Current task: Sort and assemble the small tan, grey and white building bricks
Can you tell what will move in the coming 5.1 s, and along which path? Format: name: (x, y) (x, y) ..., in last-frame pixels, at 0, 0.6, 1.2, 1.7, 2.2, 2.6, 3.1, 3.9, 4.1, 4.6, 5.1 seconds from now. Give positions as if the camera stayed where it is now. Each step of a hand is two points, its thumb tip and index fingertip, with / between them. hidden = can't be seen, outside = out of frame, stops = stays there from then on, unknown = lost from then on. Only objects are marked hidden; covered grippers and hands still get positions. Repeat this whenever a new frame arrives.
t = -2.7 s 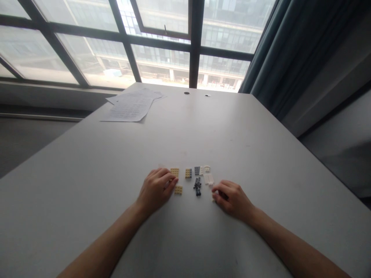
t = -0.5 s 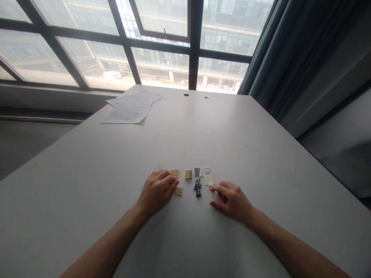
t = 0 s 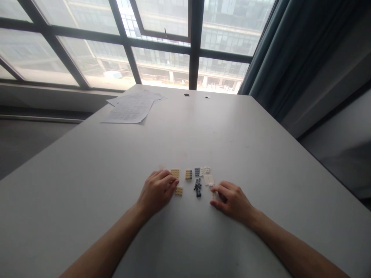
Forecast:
large tan plate: (175, 175) (175, 175) (175, 175) (175, 175) (175, 175) (175, 175) (175, 175) (175, 175) (175, 175) (175, 176) (178, 163)
left hand: (176, 181)/(176, 185) (176, 181)/(176, 184) (177, 182)/(175, 186) (177, 182)/(175, 186) (177, 182)/(175, 187) (178, 183)/(176, 186) (202, 208)/(205, 201) (196, 195)/(198, 186) (175, 178)/(177, 165) (176, 181)/(180, 171) (181, 168)/(183, 158)

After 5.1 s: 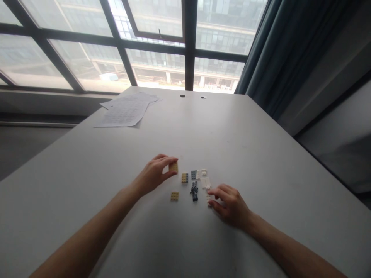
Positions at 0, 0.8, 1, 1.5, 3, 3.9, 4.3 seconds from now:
large tan plate: (173, 167) (238, 162) stops
left hand: (177, 172)/(179, 161) (240, 168)/(242, 159) (231, 155)/(228, 144) (158, 184)/(158, 176) (161, 187)/(161, 183) (162, 191)/(166, 187) (163, 191)/(166, 187)
right hand: (211, 201)/(208, 196) (208, 226)/(216, 228) (213, 221)/(215, 221) (198, 183)/(196, 172) (243, 164)/(241, 153) (194, 180)/(190, 173) (195, 180)/(190, 173)

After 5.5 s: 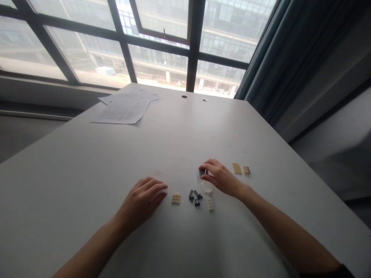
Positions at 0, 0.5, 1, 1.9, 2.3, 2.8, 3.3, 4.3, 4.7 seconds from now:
grey and white brick block: (203, 172) (256, 170) stops
small white arch piece: (206, 175) (206, 175) (206, 175) (249, 167) (263, 165) stops
flat white plate: (206, 186) (206, 186) (206, 186) (206, 186) (206, 186) (206, 186) (238, 188) (270, 182) (270, 182)
small white brick: (209, 192) (209, 192) (209, 192) (209, 192) (209, 192) (209, 192) (209, 192) (211, 192) (232, 187)
left hand: (164, 193)/(167, 190) (164, 192)/(166, 188) (164, 192)/(167, 188) (164, 194)/(167, 190) (165, 193)/(167, 189) (164, 194)/(168, 188) (165, 194)/(169, 190) (175, 238)/(186, 206) (184, 191)/(186, 167)
right hand: (202, 176)/(199, 171) (256, 173)/(253, 170) (257, 173)/(253, 166) (219, 171)/(214, 170) (265, 164)/(263, 164) (215, 200)/(212, 185) (238, 195)/(236, 188) (213, 193)/(207, 188) (234, 187)/(230, 187)

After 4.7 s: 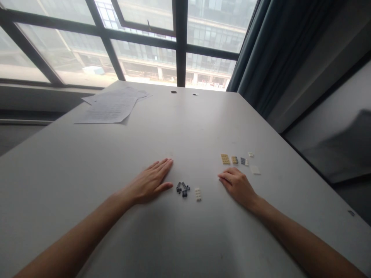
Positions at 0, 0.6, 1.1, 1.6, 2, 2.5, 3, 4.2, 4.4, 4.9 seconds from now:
small white brick: (220, 178) (243, 169) (243, 172) stops
small grey brick: hidden hidden hidden hidden hidden hidden (192, 172) hidden hidden (236, 178)
left hand: (172, 185)/(174, 162) (239, 205)/(237, 174) (163, 218)/(172, 192) (174, 207)/(179, 187) (174, 206)/(179, 187) (184, 199)/(187, 181) (182, 189)/(185, 172) (176, 190)/(179, 176) (172, 191)/(177, 178) (172, 195)/(177, 181)
right hand: (221, 178)/(218, 178) (244, 171)/(241, 168) (207, 202)/(201, 194) (189, 196)/(186, 188) (190, 197)/(187, 186) (217, 205)/(212, 194) (212, 193)/(207, 183) (191, 187)/(188, 181) (215, 195)/(210, 188) (239, 183)/(233, 174)

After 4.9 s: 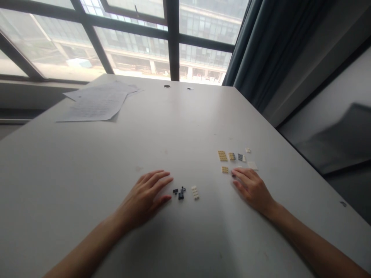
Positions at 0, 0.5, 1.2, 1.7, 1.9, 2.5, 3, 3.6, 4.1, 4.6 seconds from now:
long white studded brick: (195, 193) (194, 190) (254, 183) (257, 177) stops
dark grey square brick: (181, 197) (181, 196) (231, 188) (235, 188) stops
small dark grey brick: (175, 191) (175, 191) (175, 191) (175, 191) (177, 192) (194, 187) (196, 190) (205, 185) (225, 179) (226, 181)
small grey connector piece: (183, 189) (183, 189) (183, 189) (183, 189) (182, 192) (200, 188) (201, 189) (207, 184) (227, 179) (228, 182)
left hand: (168, 196)/(172, 181) (174, 231)/(182, 199) (235, 219)/(234, 193) (176, 211)/(178, 196) (175, 203)/(177, 192) (192, 190)/(196, 189) (196, 192)/(199, 189) (177, 198)/(180, 191) (161, 199)/(163, 192) outside/(30, 213)
right hand: (236, 180)/(230, 171) (198, 215)/(192, 198) (258, 193)/(253, 183) (226, 197)/(219, 189) (191, 195)/(181, 194) (199, 194)/(199, 190) (199, 193)/(199, 189) (206, 199)/(203, 190) (229, 188)/(226, 181) (248, 224)/(231, 162)

